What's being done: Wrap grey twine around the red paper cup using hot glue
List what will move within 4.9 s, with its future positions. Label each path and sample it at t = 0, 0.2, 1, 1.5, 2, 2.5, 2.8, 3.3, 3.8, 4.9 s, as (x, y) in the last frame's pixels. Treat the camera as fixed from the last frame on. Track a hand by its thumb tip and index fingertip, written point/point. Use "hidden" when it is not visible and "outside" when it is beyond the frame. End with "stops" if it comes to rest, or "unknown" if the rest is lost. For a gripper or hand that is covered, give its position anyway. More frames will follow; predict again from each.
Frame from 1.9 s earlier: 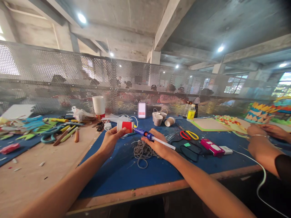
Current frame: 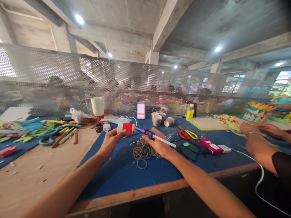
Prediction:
red and white paper cup: (126, 128) (127, 129) (126, 128) (125, 128) (126, 130) (127, 131) (128, 130) (127, 130) (130, 133) (131, 134)
blue hot glue gun: (147, 133) (148, 133) (147, 134) (151, 128) (169, 128) (171, 137) stops
left hand: (128, 130)/(129, 129) (128, 130)/(130, 130) (126, 129)/(128, 129) (125, 128)/(126, 128) (127, 129)/(127, 128) (128, 131)/(129, 130) (128, 131)/(130, 130) (128, 131)/(129, 130) (131, 133)/(133, 133) (132, 134)/(134, 134)
right hand: (143, 137)/(148, 138) (143, 136)/(148, 137) (143, 138)/(148, 139) (145, 133)/(147, 137) (171, 133)/(171, 128) (175, 140)/(173, 135) (174, 134)/(172, 130) (138, 134)/(138, 133) (140, 129)/(140, 131) (140, 129)/(140, 131)

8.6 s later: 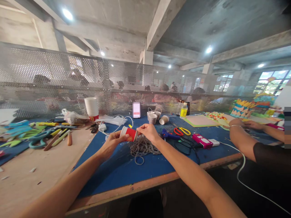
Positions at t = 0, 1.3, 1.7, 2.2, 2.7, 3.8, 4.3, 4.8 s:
red and white paper cup: (129, 133) (125, 129) (124, 128) (124, 129) (124, 129) (121, 128) stops
blue hot glue gun: (166, 134) (166, 134) (166, 134) (166, 133) (166, 132) (141, 134) stops
left hand: (130, 136)/(133, 134) (124, 129)/(126, 128) (123, 128)/(125, 127) (123, 129)/(124, 127) (123, 129)/(123, 127) (121, 127)/(121, 126) stops
right hand: (136, 129)/(138, 131) (133, 132)/(133, 132) (136, 129)/(135, 130) (171, 135)/(169, 132) (170, 134)/(169, 130) (138, 138)/(142, 138) stops

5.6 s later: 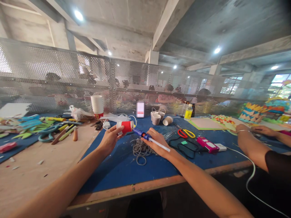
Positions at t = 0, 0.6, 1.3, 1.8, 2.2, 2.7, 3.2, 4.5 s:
blue hot glue gun: (144, 135) (144, 135) (144, 134) (146, 133) (146, 132) (149, 131) (162, 126) (168, 137)
left hand: (125, 126)/(125, 125) (125, 126)/(126, 125) (126, 127)/(127, 126) (127, 128)/(129, 127) (128, 128)/(130, 127) (129, 129)/(131, 126) (127, 128)/(129, 126) (127, 126)/(128, 127)
right hand: (142, 139)/(147, 139) (142, 139)/(147, 139) (142, 137)/(147, 138) (143, 136)/(147, 138) (144, 136)/(148, 138) (145, 134)/(149, 135) (161, 132)/(163, 128) (137, 135)/(137, 132)

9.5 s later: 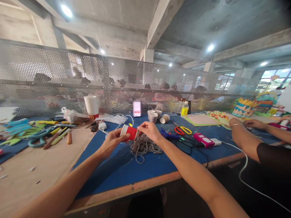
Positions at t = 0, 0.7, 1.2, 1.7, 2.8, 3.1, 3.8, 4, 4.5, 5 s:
red and white paper cup: (130, 133) (130, 132) (129, 129) (126, 132) (127, 134) (125, 131) (122, 129) stops
blue hot glue gun: (166, 135) (166, 135) (166, 135) (166, 135) (166, 135) (166, 135) (166, 135) (166, 135) (166, 134) (151, 122)
left hand: (131, 136)/(133, 132) (131, 135)/(133, 131) (130, 134)/(131, 129) (129, 131)/(130, 130) (131, 133)/(132, 132) (126, 129)/(128, 129) (123, 127)/(124, 127) stops
right hand: (136, 127)/(139, 129) (138, 123)/(139, 128) (136, 126)/(138, 129) (136, 129)/(136, 130) (136, 129)/(136, 130) (135, 130)/(136, 130) (151, 127)/(150, 129) (170, 131)/(167, 129) (171, 136)/(169, 132) (147, 126)/(146, 125)

